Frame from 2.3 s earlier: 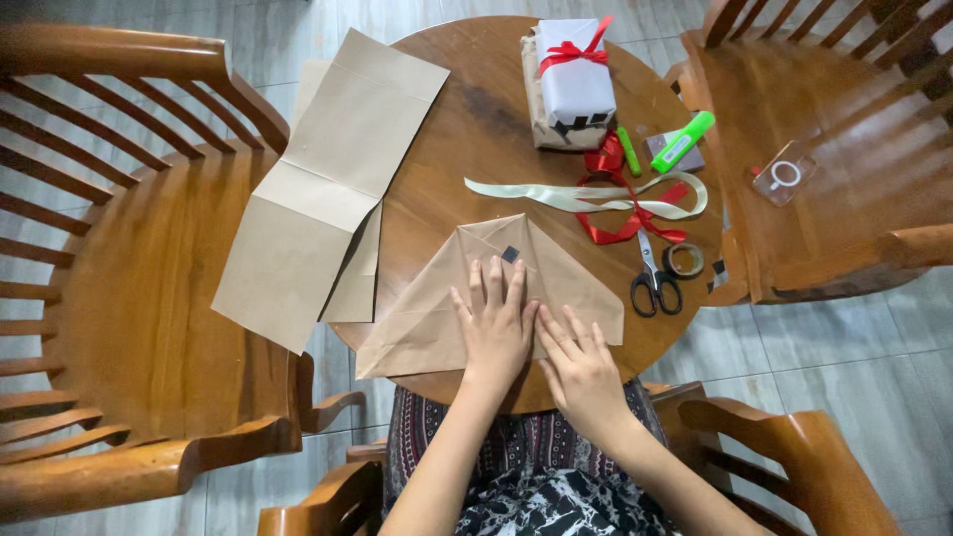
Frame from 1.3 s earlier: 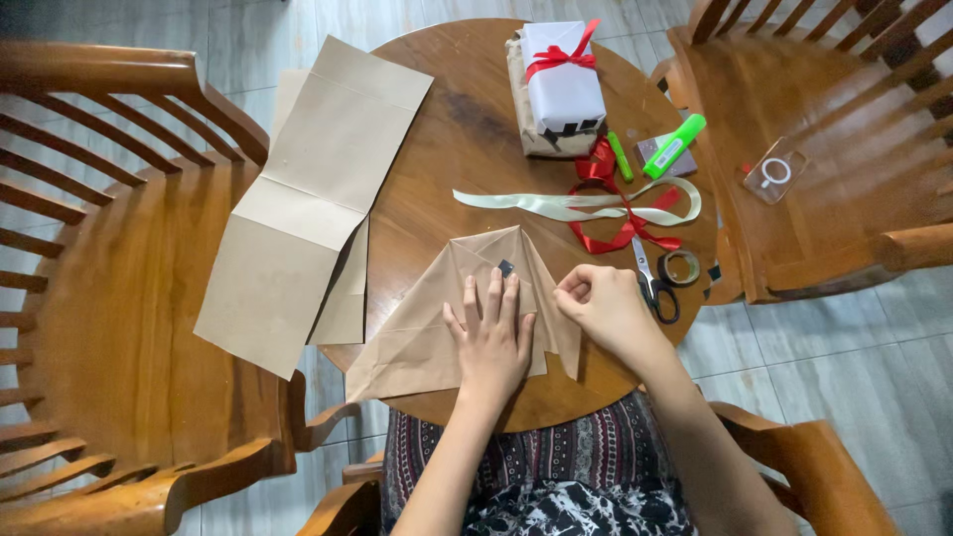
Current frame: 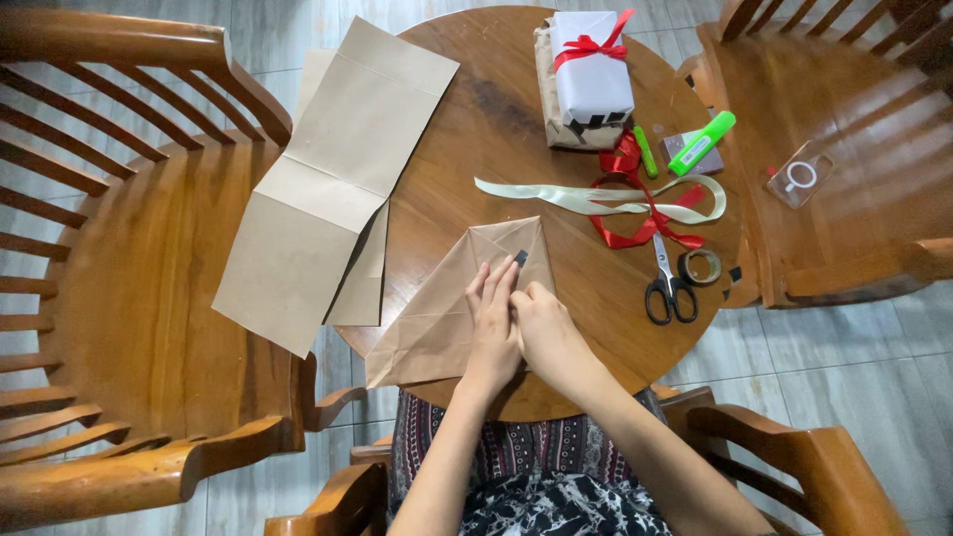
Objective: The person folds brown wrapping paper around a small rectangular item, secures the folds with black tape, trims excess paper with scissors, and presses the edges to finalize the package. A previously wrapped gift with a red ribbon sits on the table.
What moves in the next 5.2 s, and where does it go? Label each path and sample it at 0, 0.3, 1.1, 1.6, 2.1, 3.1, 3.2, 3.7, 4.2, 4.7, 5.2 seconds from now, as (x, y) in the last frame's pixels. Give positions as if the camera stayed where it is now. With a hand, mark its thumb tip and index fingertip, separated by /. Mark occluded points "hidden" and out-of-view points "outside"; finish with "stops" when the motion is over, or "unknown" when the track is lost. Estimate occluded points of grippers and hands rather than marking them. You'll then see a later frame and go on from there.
brown paper-wrapped package: (499, 301) (501, 303) (508, 332) (507, 329) (507, 328) (510, 331) (510, 334) (507, 331) (507, 327) stops
small black tape piece: (520, 258) (520, 258) (520, 258) (523, 280) (525, 282) (522, 289) (520, 290) (523, 298) (559, 266) (559, 276) (553, 283)
left hand: (521, 310)/(516, 264) (517, 312)/(516, 266) (539, 337)/(532, 314) (517, 295)/(511, 281) (516, 300)/(511, 279) (512, 299)/(508, 288) (512, 291)/(510, 285) (505, 297)/(504, 286) (505, 290)/(504, 283) (538, 332)/(521, 291) (544, 336)/(551, 301)
right hand: (514, 314)/(514, 307) (536, 305)/(528, 297) (541, 287)/(537, 280) (531, 297)/(541, 287) (526, 312)/(539, 293) (527, 311)/(539, 294) (525, 298)/(530, 288) (537, 299)/(540, 293) (546, 301)/(567, 272) (548, 300)/(568, 276) (565, 278)/(566, 276)

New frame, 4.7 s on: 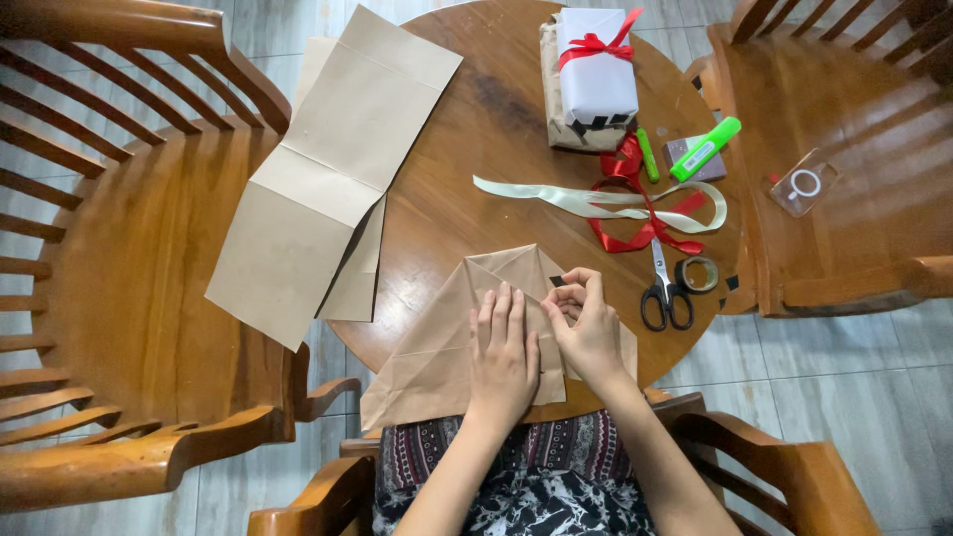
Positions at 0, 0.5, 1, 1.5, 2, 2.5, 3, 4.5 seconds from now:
small black tape piece: (557, 280) (551, 286) (534, 294) (533, 293) (531, 292) (531, 294) (540, 291) (540, 291)
left hand: (534, 334)/(518, 293) (540, 338)/(548, 303) (544, 339)/(556, 309) (543, 339)/(555, 314) (539, 337)/(524, 295) (543, 335)/(528, 294) (534, 332)/(523, 297) (517, 332)/(514, 286)
right hand: (545, 302)/(567, 278) (564, 281)/(565, 278) (541, 284)/(546, 287) (532, 293)/(542, 288) (531, 295)/(541, 289) (531, 283)/(556, 263) (550, 290)/(560, 276) (516, 340)/(521, 329)

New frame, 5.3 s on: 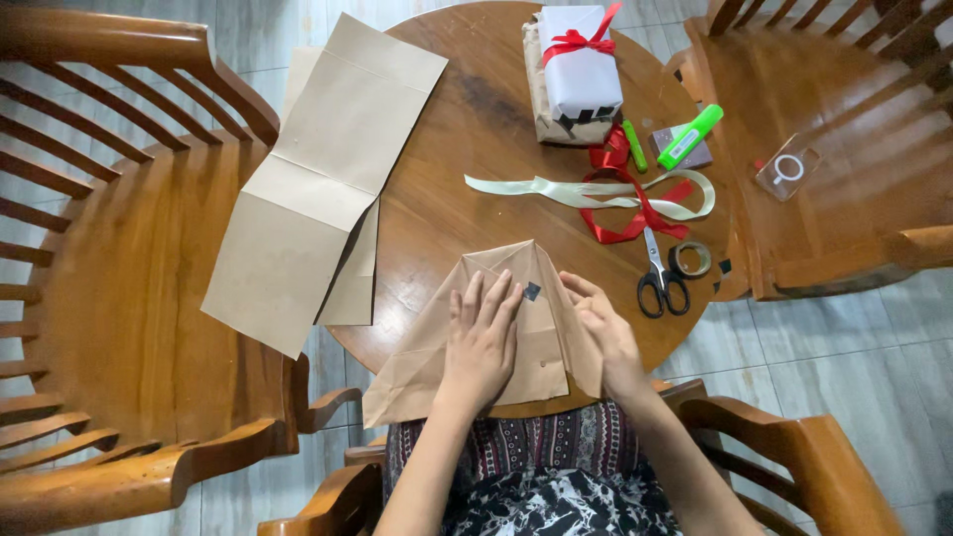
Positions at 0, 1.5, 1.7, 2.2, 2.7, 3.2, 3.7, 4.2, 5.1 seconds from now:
brown paper-wrapped package: (502, 322) (505, 312) (502, 313) (496, 314) (496, 315) (503, 320) (497, 317) (496, 296) (497, 292)
left hand: (511, 326)/(517, 284) (538, 295)/(530, 266) (549, 300)/(531, 262) (515, 285)/(522, 242) (497, 319)/(501, 285) (507, 320)/(509, 286) (520, 324)/(523, 293) (512, 301)/(517, 267) (505, 285)/(496, 296)
right hand: (589, 315)/(571, 317) (616, 324)/(590, 314) (576, 340)/(568, 308) (533, 354)/(527, 314) (530, 348)/(518, 314) (508, 374)/(507, 325) (570, 336)/(549, 305) (556, 298)/(563, 238) (551, 300)/(544, 279)

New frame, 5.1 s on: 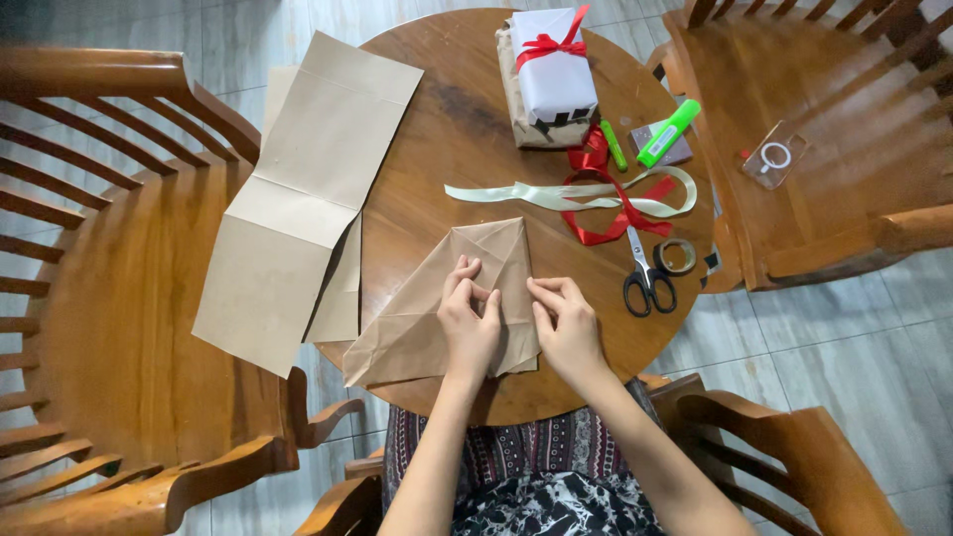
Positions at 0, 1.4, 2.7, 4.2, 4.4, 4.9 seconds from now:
brown paper-wrapped package: (485, 299) (488, 298) (523, 312) (533, 308) stops
small black tape piece: (703, 280) (703, 280) (703, 280) (541, 301) stops
left hand: (494, 292)/(485, 303) (483, 294)/(477, 287) (524, 314)/(529, 306) (531, 307)/(531, 294) stops
right hand: (539, 305)/(532, 284) (511, 362)/(494, 323) (680, 295)/(683, 284) (544, 300)/(550, 293) stops

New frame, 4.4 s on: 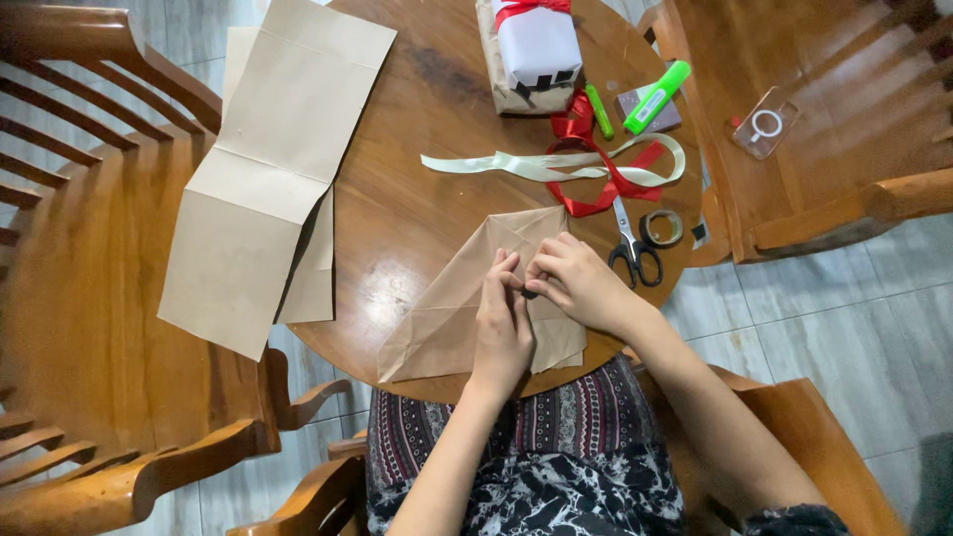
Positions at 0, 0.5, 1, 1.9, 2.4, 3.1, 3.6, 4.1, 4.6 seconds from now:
brown paper-wrapped package: (520, 295) (520, 296) (522, 296) (519, 298) (525, 303) (541, 300) (538, 299) (509, 302) (505, 303)
left hand: (518, 295)/(519, 278) (518, 298)/(519, 275) (522, 295)/(517, 272) (480, 282)/(480, 267) (454, 288)/(443, 296) (547, 282)/(531, 290) (524, 292)/(518, 279) (484, 297)/(465, 249) (477, 281)/(443, 242)
right hand: (531, 287)/(539, 279) (529, 288)/(537, 279) (530, 294)/(525, 263) (531, 304)/(533, 260) (545, 315)/(513, 296) (564, 281)/(554, 262) (536, 278)/(538, 261) (517, 286)/(521, 275) (519, 288)/(522, 282)

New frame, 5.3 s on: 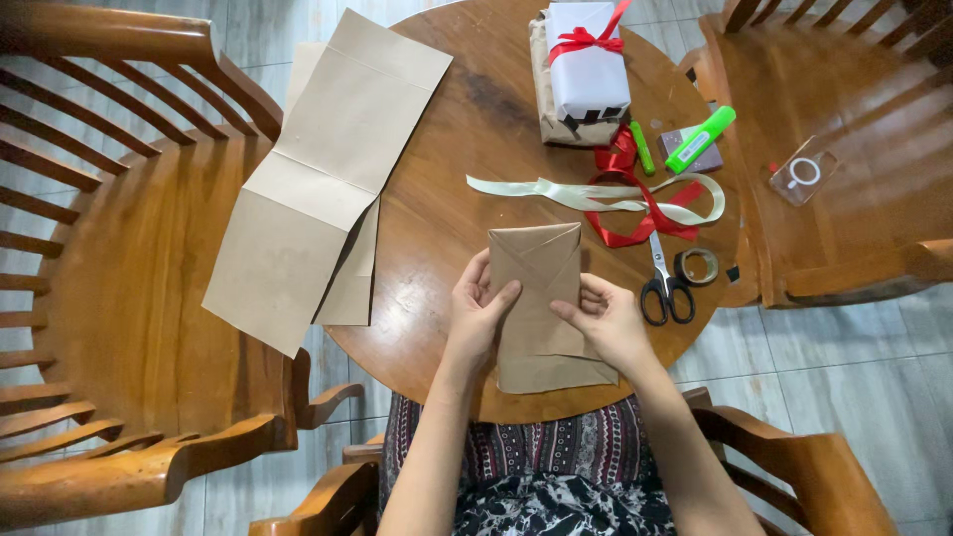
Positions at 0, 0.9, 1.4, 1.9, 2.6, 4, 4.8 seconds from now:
brown paper-wrapped package: (539, 307) (542, 305) (537, 304) (524, 300) (530, 301) (529, 318) (505, 325)
left hand: (519, 286)/(505, 247) (544, 317)/(533, 294) (542, 313)/(532, 292) (523, 299)/(517, 284) (537, 312)/(527, 288) (526, 315)/(514, 284) (390, 290)/(402, 271)
right hand: (553, 306)/(554, 278) (561, 317)/(565, 273) (563, 318)/(563, 299) (573, 317)/(573, 312) (575, 317)/(585, 319) (567, 325)/(572, 326) (489, 367)/(480, 335)

